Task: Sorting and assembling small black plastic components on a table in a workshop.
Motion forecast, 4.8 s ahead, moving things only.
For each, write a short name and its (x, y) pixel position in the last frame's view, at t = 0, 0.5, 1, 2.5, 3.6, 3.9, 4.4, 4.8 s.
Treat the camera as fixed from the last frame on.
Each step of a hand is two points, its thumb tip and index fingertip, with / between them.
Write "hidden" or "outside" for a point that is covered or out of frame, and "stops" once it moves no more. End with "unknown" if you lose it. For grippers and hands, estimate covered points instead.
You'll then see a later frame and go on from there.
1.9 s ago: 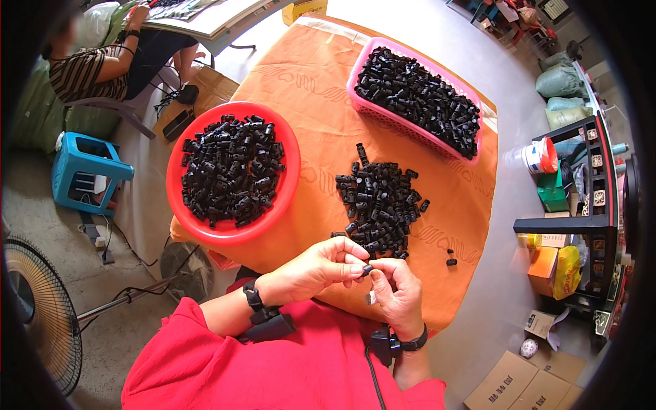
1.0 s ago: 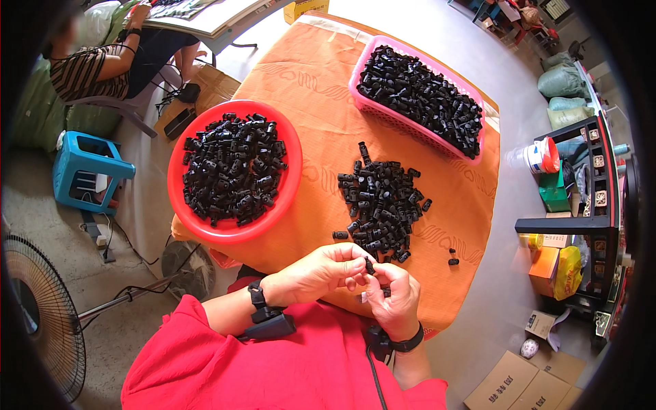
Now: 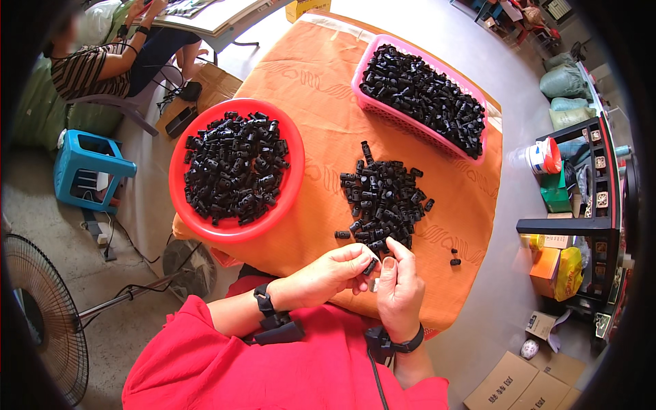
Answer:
small metal trimming blade: (376, 285) (372, 278) (374, 282) (369, 298) (368, 276) stops
right hand: (386, 260)/(392, 241) (384, 256)/(391, 237) (382, 257)/(385, 239) (371, 272)/(378, 251) (380, 255)/(383, 242) (376, 256)/(379, 242) stops

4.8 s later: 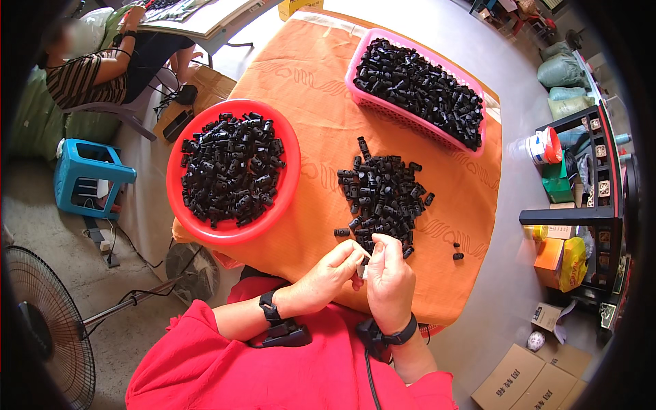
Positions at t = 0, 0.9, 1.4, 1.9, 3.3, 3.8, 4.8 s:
small metal trimming blade: (365, 273) (366, 291) (389, 282) (384, 280) (368, 299) (376, 295) (368, 302)
small black plastic component: (365, 260) (360, 264) (337, 237) hidden hidden hidden hidden
small black plastic component: hidden hidden hidden (348, 232) (366, 261) (368, 267) (366, 267)
left hand: (361, 253)/(368, 265) (360, 252)/(365, 266) (333, 222)/(345, 233) (340, 235)/(336, 225) (358, 249)/(362, 256) (363, 259)/(367, 262) (363, 254)/(365, 266)
right hand: (376, 251)/(377, 239) (366, 262)/(369, 255) (394, 253)/(390, 251) (388, 255)/(386, 252) (366, 270)/(370, 257) (375, 269)/(375, 257) (365, 276)/(370, 255)

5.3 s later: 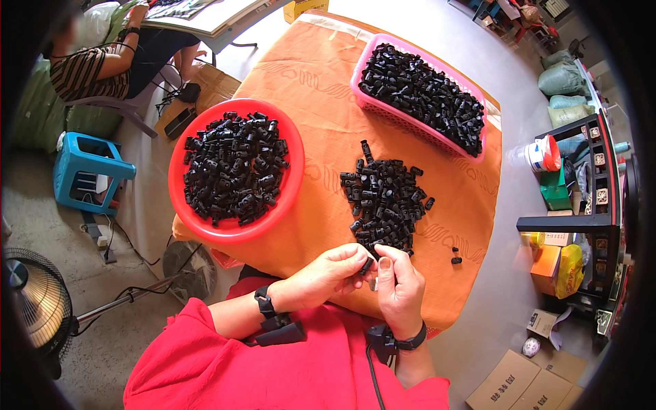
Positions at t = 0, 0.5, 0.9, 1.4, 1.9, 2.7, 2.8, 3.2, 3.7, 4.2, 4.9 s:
small metal trimming blade: (374, 285) (371, 277) (370, 276) (367, 276) (367, 276) (380, 283) (378, 283) (363, 289) (372, 287) (392, 277) (395, 278)
left hand: (366, 251)/(370, 269) (367, 253)/(369, 267) (366, 255)/(366, 268) (364, 255)/(363, 266) (363, 256)/(364, 267) (361, 257)/(365, 268) (361, 257)/(365, 268) (360, 257)/(360, 271) (361, 255)/(365, 268) (257, 177)/(254, 169) (375, 169)/(368, 144)
right hand: (379, 262)/(379, 251) (381, 256)/(383, 242) (380, 258)/(382, 243) (377, 258)/(378, 246) (378, 256)/(379, 245) (392, 260)/(390, 249) (388, 261)/(386, 250) (365, 266)/(371, 263) (378, 261)/(378, 257) (399, 254)/(398, 251) (401, 256)/(399, 255)

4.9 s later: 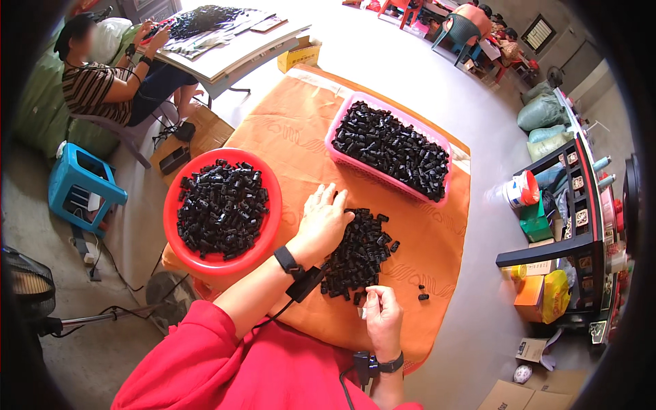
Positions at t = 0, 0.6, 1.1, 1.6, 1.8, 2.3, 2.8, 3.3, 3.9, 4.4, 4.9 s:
small metal trimming blade: (364, 313) (383, 282) hidden hidden hidden hidden hidden (353, 338) (350, 344) (343, 345) (335, 339)
small black plastic component: hidden hidden hidden hidden hidden hidden hidden (333, 334) (329, 332) (320, 336) (319, 330)
pile of black plastic components: (359, 254) (362, 257) (358, 260) (355, 275) (356, 273) (345, 269) stops
left hand: (347, 216)/(341, 193) (346, 250)/(346, 228) (367, 229)/(370, 211) (353, 256)/(358, 238) (345, 260)/(351, 238) (317, 288)/(325, 278) (336, 300)/(334, 292) (323, 329)/(329, 329) (318, 329)/(325, 330) (318, 329)/(325, 336) (316, 321)/(326, 331)
right hand: (370, 293)/(368, 292) (386, 274)/(389, 267) (396, 231)/(393, 216) (379, 262)/(371, 243) (392, 261)/(388, 240) (388, 271)/(388, 255) (395, 304)/(400, 288) (333, 338)/(335, 324) (331, 338)/(333, 324) (329, 339)/(327, 328) (340, 337)/(340, 336)

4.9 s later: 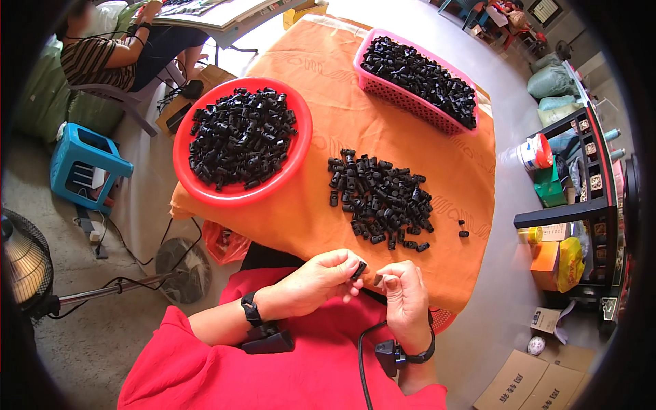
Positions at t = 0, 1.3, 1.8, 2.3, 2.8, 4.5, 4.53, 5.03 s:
small metal trimming blade: (378, 280) (359, 281) stops
right hand: (384, 276)/(383, 276) (371, 269)/(377, 246) (372, 269)/(377, 246) (371, 269)/(378, 247) (376, 271)/(380, 251) stops

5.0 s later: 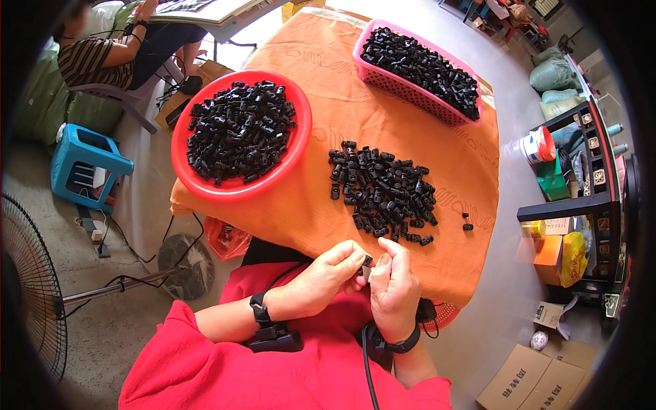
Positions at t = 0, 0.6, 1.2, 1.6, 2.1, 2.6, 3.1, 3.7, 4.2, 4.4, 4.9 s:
small metal trimming blade: (366, 274) (375, 280) (404, 269) (402, 268) (395, 279) (376, 285) (385, 290) (379, 292) (376, 279) (369, 276) (367, 274)
small black plastic component: (367, 261) (364, 265) (349, 220) hidden hidden hidden hidden hidden hidden hidden hidden
small black plastic component: hidden hidden hidden (360, 222) (379, 239) (382, 256) (380, 267) (373, 270) (371, 265) stops
left hand: (360, 254)/(364, 264) (362, 255)/(370, 266) (347, 204)/(353, 211) (357, 227)/(358, 216) (371, 235)/(373, 242) (375, 252)/(377, 264) (374, 260)/(378, 273) (371, 259)/(372, 273) (368, 253)/(372, 270) stops
right hand: (380, 262)/(381, 246) (384, 263)/(385, 253) (414, 247)/(409, 249) (411, 246)/(405, 249) (402, 256)/(398, 251) (378, 264)/(385, 251) (389, 263)/(385, 257) (382, 267)/(379, 261) (385, 260)/(383, 252) (382, 259)/(382, 247) (379, 259)/(380, 246)

